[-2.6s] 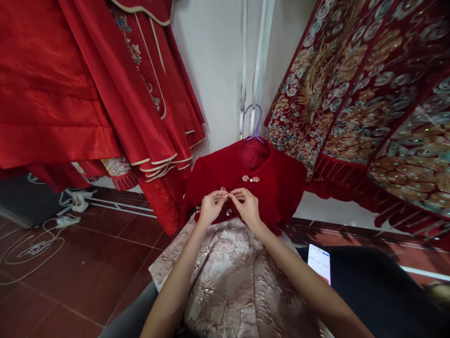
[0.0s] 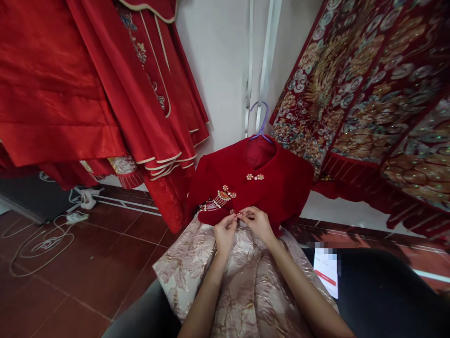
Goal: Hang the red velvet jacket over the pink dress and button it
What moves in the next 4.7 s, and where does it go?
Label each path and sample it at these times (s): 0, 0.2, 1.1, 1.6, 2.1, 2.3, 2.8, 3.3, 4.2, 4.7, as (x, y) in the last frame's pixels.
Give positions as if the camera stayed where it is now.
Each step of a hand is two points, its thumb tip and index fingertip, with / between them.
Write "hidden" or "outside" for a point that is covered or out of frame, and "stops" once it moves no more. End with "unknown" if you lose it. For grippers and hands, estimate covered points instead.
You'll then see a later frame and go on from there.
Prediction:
red velvet jacket: (252, 184) (251, 184) (251, 182) (250, 183) (250, 184) (250, 184) (250, 185) (253, 184) (250, 188) (264, 168)
left hand: (237, 220)/(236, 214) (237, 220)/(238, 216) (237, 220)/(238, 215) (239, 219)/(237, 218) (230, 193)/(230, 190) (231, 194)/(230, 192) (239, 190)/(241, 192) (255, 178)/(254, 177) (241, 172)/(246, 154) (216, 168)/(217, 152)
right hand: (239, 214)/(240, 214) (241, 213)/(240, 213) (247, 216)/(245, 211) (242, 219)/(242, 215) (256, 230)/(256, 226) (254, 229)/(254, 225) (258, 232)/(257, 228) (266, 235)/(265, 230) (257, 172)/(262, 161) (255, 194)/(266, 181)

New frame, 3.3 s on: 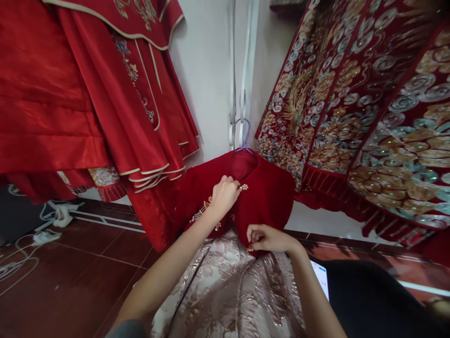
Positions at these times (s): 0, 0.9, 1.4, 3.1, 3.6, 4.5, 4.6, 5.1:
red velvet jacket: (241, 196) (236, 200) (250, 181) (254, 193) (296, 248) (241, 204) stops
pink brocade dress: (231, 286) (231, 286) (231, 286) (231, 286) (219, 278) (217, 270) (217, 271) (227, 276)
left hand: (241, 189)/(240, 188) (227, 183)/(232, 166) (203, 180)/(204, 164) (197, 216)/(195, 213) (192, 167)/(199, 161) (190, 191)/(188, 193) (197, 194)/(193, 195) (238, 221)/(239, 221)
right hand: (252, 249)/(251, 243) (240, 183)/(246, 173) (241, 206)/(252, 192) (299, 188)/(286, 184) (293, 211)/(281, 194) (301, 191)/(298, 187) (303, 201)/(302, 200) (289, 220)/(283, 217)

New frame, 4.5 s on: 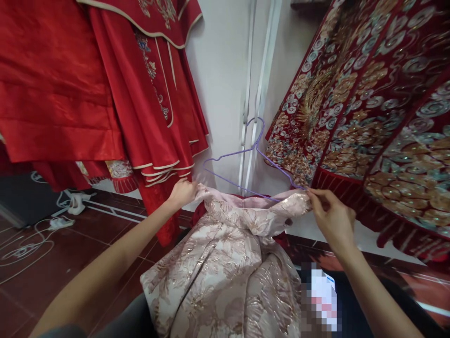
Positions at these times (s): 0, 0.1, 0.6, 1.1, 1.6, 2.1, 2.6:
pink brocade dress: (229, 265) (227, 265) (235, 272) (234, 271) (234, 271) (234, 270) (233, 264)
left hand: (198, 187)/(195, 190) (205, 190)/(201, 192) (245, 221)/(246, 220) (242, 201)/(241, 203) (234, 193)/(232, 197) (232, 195)/(231, 199) (243, 191)/(244, 196)
right hand: (313, 194)/(310, 190) (314, 204)/(312, 204) (298, 223)/(292, 220) (297, 216)/(292, 213) (324, 211)/(322, 210) (330, 202)/(329, 198) (285, 164)/(284, 164)

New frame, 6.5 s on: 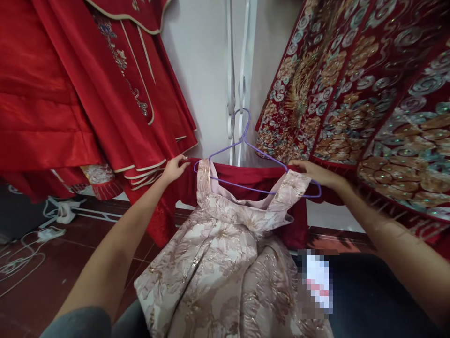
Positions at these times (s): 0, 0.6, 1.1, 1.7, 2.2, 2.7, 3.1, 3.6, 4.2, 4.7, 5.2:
red velvet jacket: (247, 181) (249, 177) (247, 188) (246, 178) (248, 180) (247, 178) (245, 192) stops
left hand: (188, 162)/(187, 162) (202, 172)/(199, 176) (236, 195)/(235, 192) (208, 179)/(206, 177) (206, 179)/(204, 179) (202, 182)/(201, 176) (233, 192)/(232, 184) (231, 191)/(231, 186) (237, 191)/(235, 189) (238, 187)/(238, 188) (225, 210)/(223, 200)
right hand: (286, 176)/(290, 176) (296, 185)/(304, 181) (244, 195)/(248, 190) (264, 197)/(265, 188) (240, 192)/(245, 183) (258, 189)/(262, 181) (239, 195)/(241, 186) (240, 189)/(240, 186) (241, 188)/(241, 183) (242, 187)/(244, 181) (240, 205)/(244, 198)

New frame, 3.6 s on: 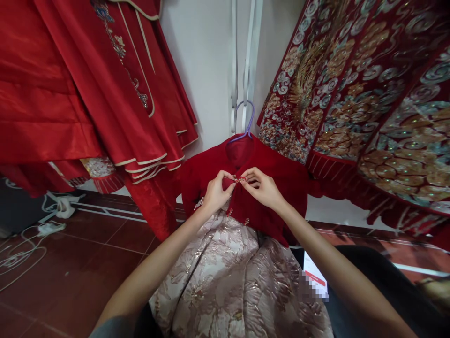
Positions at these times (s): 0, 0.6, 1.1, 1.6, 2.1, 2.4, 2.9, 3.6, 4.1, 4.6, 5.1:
left hand: (233, 184)/(233, 179) (240, 184)/(238, 182) (241, 180)/(240, 182) (227, 203)/(225, 193) (227, 211)/(227, 204) (226, 211)/(233, 204) (241, 220)/(245, 213) (215, 204)/(211, 196) (214, 200)/(212, 193) (214, 196)/(212, 193) (212, 196)/(212, 193)
right hand: (243, 182)/(243, 179) (244, 181)/(244, 176) (245, 180)/(246, 174) (243, 198)/(247, 191) (230, 211)/(233, 203) (242, 208)/(246, 205) (228, 212)/(230, 203) (227, 212)/(229, 204) (220, 198)/(221, 193) (218, 195)/(218, 192) (217, 194)/(216, 192)

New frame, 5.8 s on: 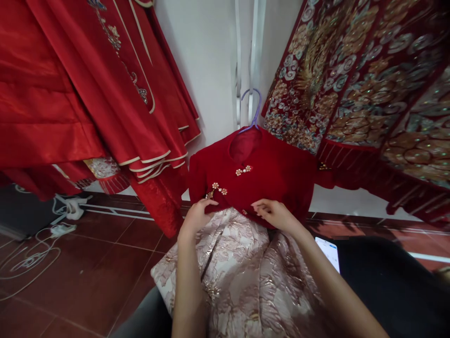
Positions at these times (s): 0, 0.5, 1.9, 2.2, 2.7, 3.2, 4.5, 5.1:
left hand: (215, 213)/(219, 203) (220, 198)/(218, 201) (229, 212)/(230, 211) (230, 213)/(229, 214) (228, 212)/(226, 212) (228, 211)/(227, 211) (221, 210)/(220, 206) (229, 212)/(228, 212)
right hand: (256, 210)/(252, 207) (242, 216)/(242, 209) (238, 208)/(240, 206) (238, 209)/(239, 207) (238, 210)/(236, 206) (236, 209)/(234, 206) (239, 206)/(238, 202) (237, 214)/(235, 207)

